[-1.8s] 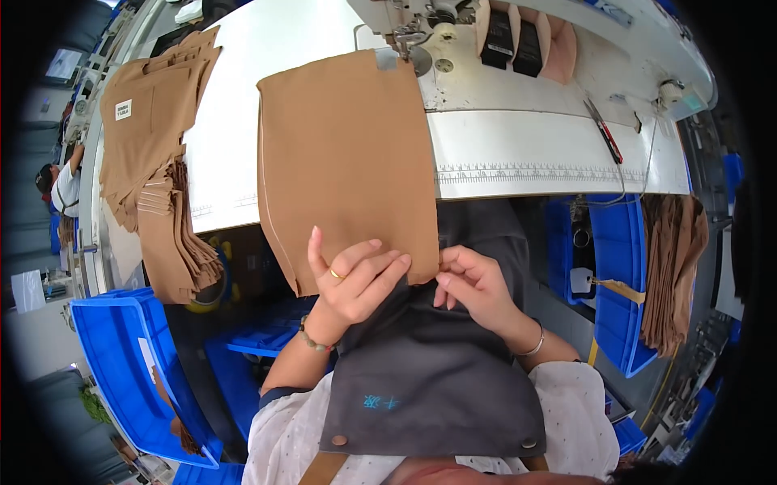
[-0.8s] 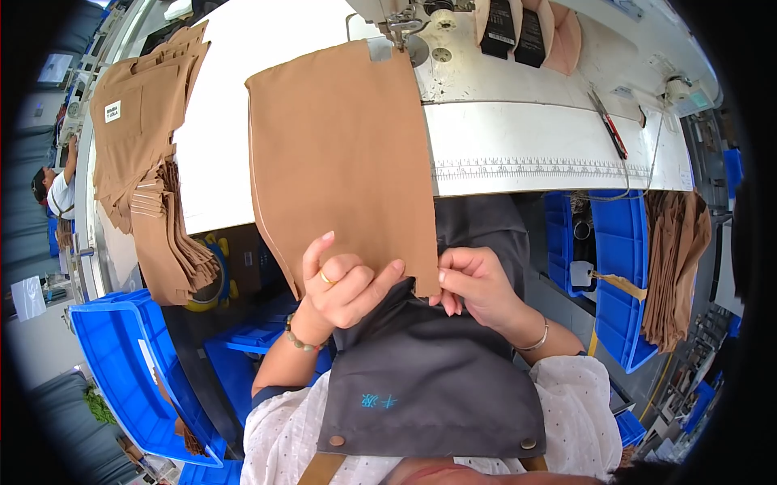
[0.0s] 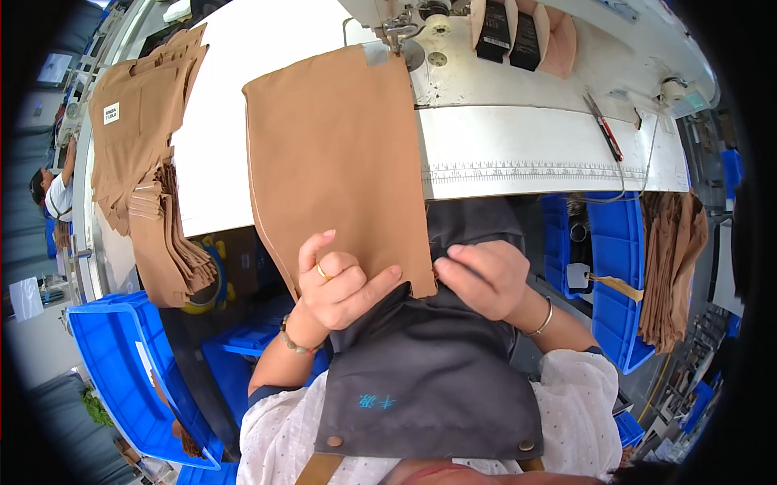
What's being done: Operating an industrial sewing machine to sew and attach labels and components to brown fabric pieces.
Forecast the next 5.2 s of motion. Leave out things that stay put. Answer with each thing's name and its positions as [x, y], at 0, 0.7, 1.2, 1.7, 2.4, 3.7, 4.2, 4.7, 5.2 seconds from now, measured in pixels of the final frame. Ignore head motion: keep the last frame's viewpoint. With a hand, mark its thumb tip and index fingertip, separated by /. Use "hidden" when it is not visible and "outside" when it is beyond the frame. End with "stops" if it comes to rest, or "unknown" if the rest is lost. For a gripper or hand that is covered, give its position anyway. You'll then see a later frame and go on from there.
brown fabric bag lining: [338, 167] [333, 176] [332, 164] [332, 141] [327, 104] [302, 57] [307, 39] [300, 27] [281, 58]
left hand: [384, 276]/[397, 270] [254, 235]/[260, 237] [255, 218]/[253, 223] [259, 182]/[246, 171] [257, 124]/[241, 111] [368, 109]/[392, 89] [369, 98]/[392, 77] [363, 72]/[388, 56] [372, 92]/[389, 67]
right hand: [445, 267]/[441, 259] [425, 287]/[434, 278] [424, 271]/[438, 264] [425, 221]/[442, 219] [420, 147]/[425, 146] [442, 108]/[415, 93] [434, 103]/[409, 87] [433, 102]/[409, 83] [418, 134]/[401, 114]

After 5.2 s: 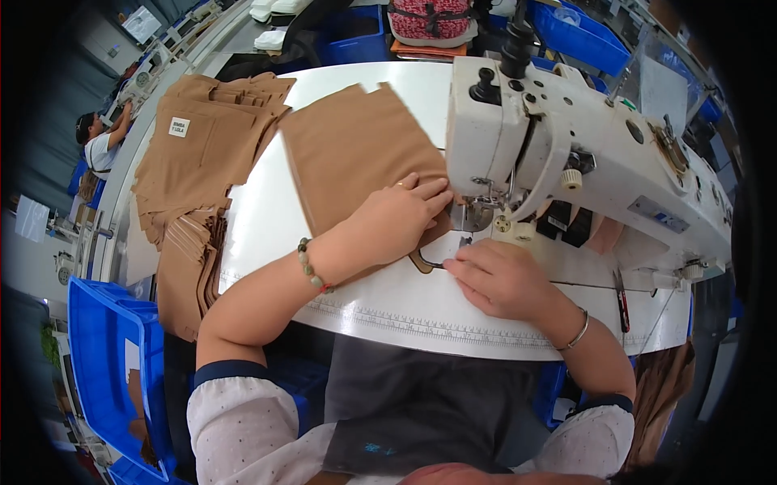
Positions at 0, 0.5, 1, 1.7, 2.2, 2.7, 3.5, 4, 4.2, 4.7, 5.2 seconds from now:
brown fabric bag lining: [358, 164] [352, 257] [360, 250] [360, 250] [369, 258] [367, 258] [364, 245] [367, 245] [367, 241] [373, 242] [361, 231]
left hand: [432, 229]/[453, 208] [429, 224]/[422, 205] [446, 224]/[438, 209] [448, 220]/[435, 209] [449, 211]/[441, 203] [448, 209]/[441, 197] [429, 320]/[441, 306] [419, 331]/[421, 328] [421, 331]/[420, 329] [421, 335]/[425, 331] [430, 312]/[446, 276]
right hand: [460, 284]/[452, 265] [446, 313]/[432, 290] [451, 311]/[449, 300] [452, 316]/[445, 301] [461, 307]/[453, 295] [461, 302]/[458, 293] [445, 342]/[443, 326] [454, 340]/[450, 327] [454, 343]/[449, 332] [453, 347]/[453, 338] [458, 342]/[462, 336]

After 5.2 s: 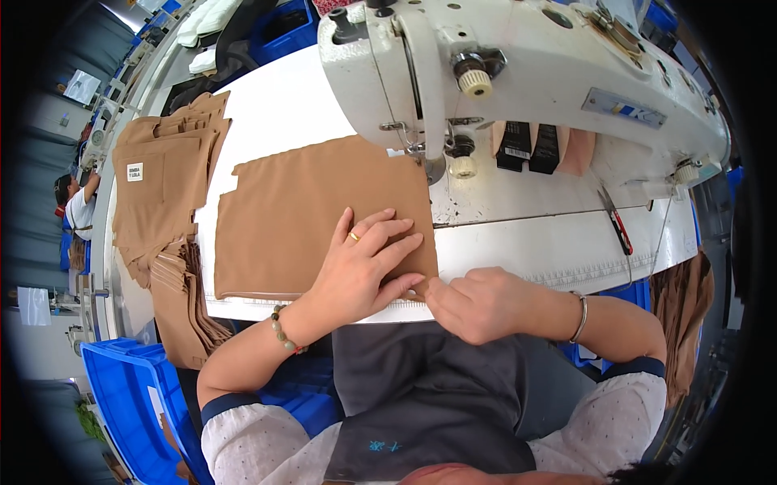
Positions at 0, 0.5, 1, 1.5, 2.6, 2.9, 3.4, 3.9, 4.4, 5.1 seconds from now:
brown fabric bag lining: [318, 216] [308, 183] [302, 154] [309, 156] [301, 157] [292, 155] [286, 160] [290, 179] [310, 296] [373, 329]
left hand: [412, 279]/[418, 238] [409, 226]/[409, 191] [404, 185]/[403, 158] [396, 217]/[409, 205] [394, 210]/[409, 196] [382, 189]/[398, 178] [380, 183]/[388, 174] [311, 226]/[300, 220] [179, 316]/[164, 319] [351, 283]/[344, 281]
right hand: [447, 304]/[449, 297] [441, 254]/[447, 251] [439, 209]/[435, 202] [444, 211]/[427, 200] [447, 210]/[441, 205] [443, 200]/[439, 196] [440, 198]/[438, 192] [425, 228]/[428, 215] [439, 291]/[414, 263] [411, 311]/[417, 269]

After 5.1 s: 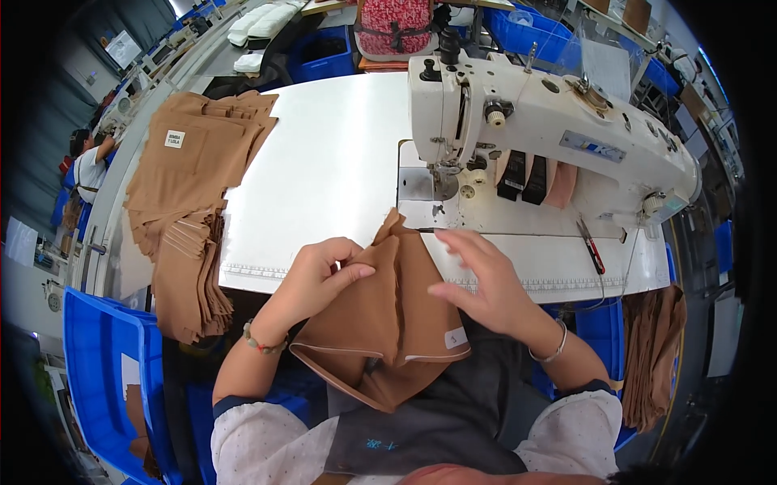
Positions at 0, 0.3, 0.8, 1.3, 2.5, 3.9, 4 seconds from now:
brown fabric bag lining: [382, 313] [358, 321] [381, 313] [301, 246] [361, 227] [346, 214] [345, 213]
left hand: [371, 268]/[364, 268] [345, 260]/[346, 260] [353, 248]/[354, 253] [331, 174]/[332, 172] [421, 183]/[421, 168] [409, 233]/[429, 209] [409, 231]/[429, 207]
right hand: [424, 291]/[431, 258] [414, 270]/[412, 271] [427, 287]/[419, 277] [383, 279]/[376, 267] [436, 247]/[439, 238] [439, 261]/[437, 243] [439, 260]/[437, 243]

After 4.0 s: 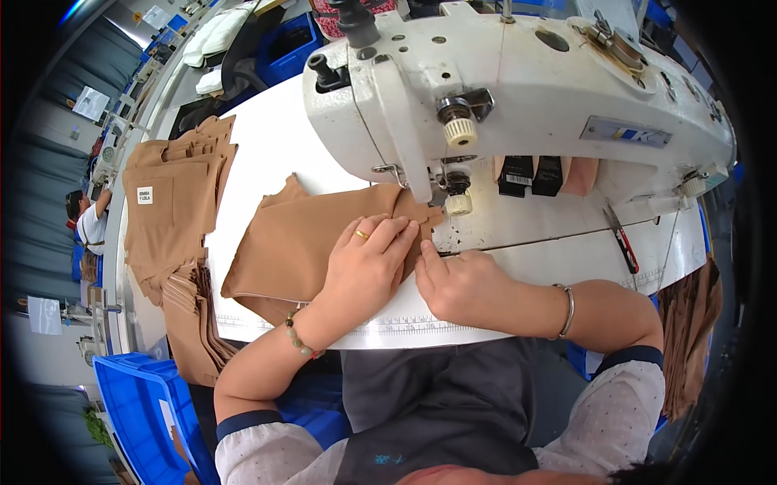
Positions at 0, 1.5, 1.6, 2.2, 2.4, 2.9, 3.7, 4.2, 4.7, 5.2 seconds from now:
brown fabric bag lining: [318, 249] [309, 225] [306, 225] [279, 229] [278, 225] [340, 298] [335, 311] [333, 317] [167, 374] [343, 242]
left hand: [396, 253]/[414, 222] [248, 179]/[237, 181] [248, 187]/[237, 193] [327, 273]/[314, 256] [323, 253]/[315, 248] [362, 293]/[365, 298] [318, 296]/[313, 287] [307, 288]/[308, 288] [113, 320]/[118, 327] [402, 211]/[398, 205]
right hand: [437, 278]/[432, 259] [433, 242]/[419, 219] [434, 241]/[420, 219] [442, 234]/[427, 210] [443, 233]/[426, 211] [375, 297]/[385, 288] [386, 308]/[398, 303] [385, 323]/[393, 321] [237, 426]/[220, 410] [425, 287]/[431, 283]

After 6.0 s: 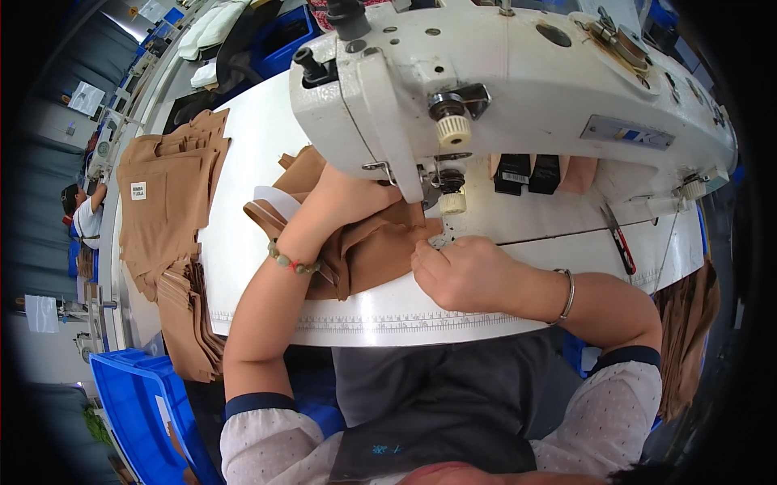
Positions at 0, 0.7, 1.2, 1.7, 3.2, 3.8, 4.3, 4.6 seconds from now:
brown fabric bag lining: [346, 236] [343, 235] [327, 199] [325, 215] [305, 193] [288, 210] [225, 228] [304, 272]
left hand: [407, 187]/[409, 159] [386, 183]/[385, 162] [381, 235]/[391, 216] [389, 245]/[409, 213] [373, 202]/[379, 187] [298, 257]/[294, 255] [260, 301]/[251, 270] [243, 325]/[237, 305]
right hand: [433, 272]/[437, 263] [434, 258]/[421, 244] [429, 242]/[421, 228] [434, 277]/[430, 261] [430, 234]/[422, 216] [344, 240]/[335, 228] [172, 236]/[184, 222] [476, 185]/[474, 190]

